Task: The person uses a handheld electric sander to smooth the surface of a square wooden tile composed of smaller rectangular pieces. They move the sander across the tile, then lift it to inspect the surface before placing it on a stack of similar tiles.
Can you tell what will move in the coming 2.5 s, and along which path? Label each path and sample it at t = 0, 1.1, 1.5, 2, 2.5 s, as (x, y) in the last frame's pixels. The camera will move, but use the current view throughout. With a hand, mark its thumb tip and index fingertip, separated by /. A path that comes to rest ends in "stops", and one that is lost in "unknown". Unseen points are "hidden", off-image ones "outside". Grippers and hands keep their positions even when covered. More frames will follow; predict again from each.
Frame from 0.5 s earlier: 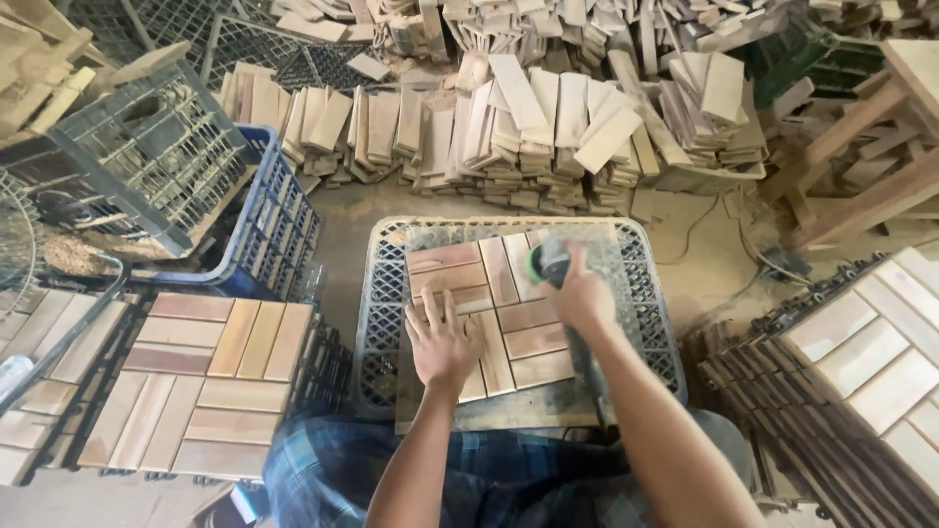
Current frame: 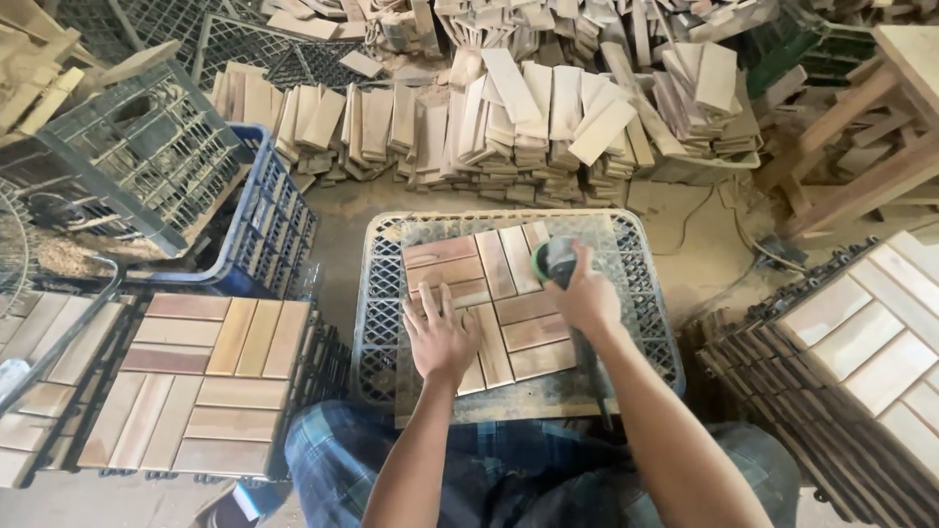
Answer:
handheld electric sander with green pad: (559, 267) (521, 271) (534, 266) (552, 264) (554, 269)
right hand: (546, 286)/(574, 254) (511, 291)/(534, 251) (520, 288)/(545, 252) (538, 282)/(565, 243) (541, 287)/(570, 249)

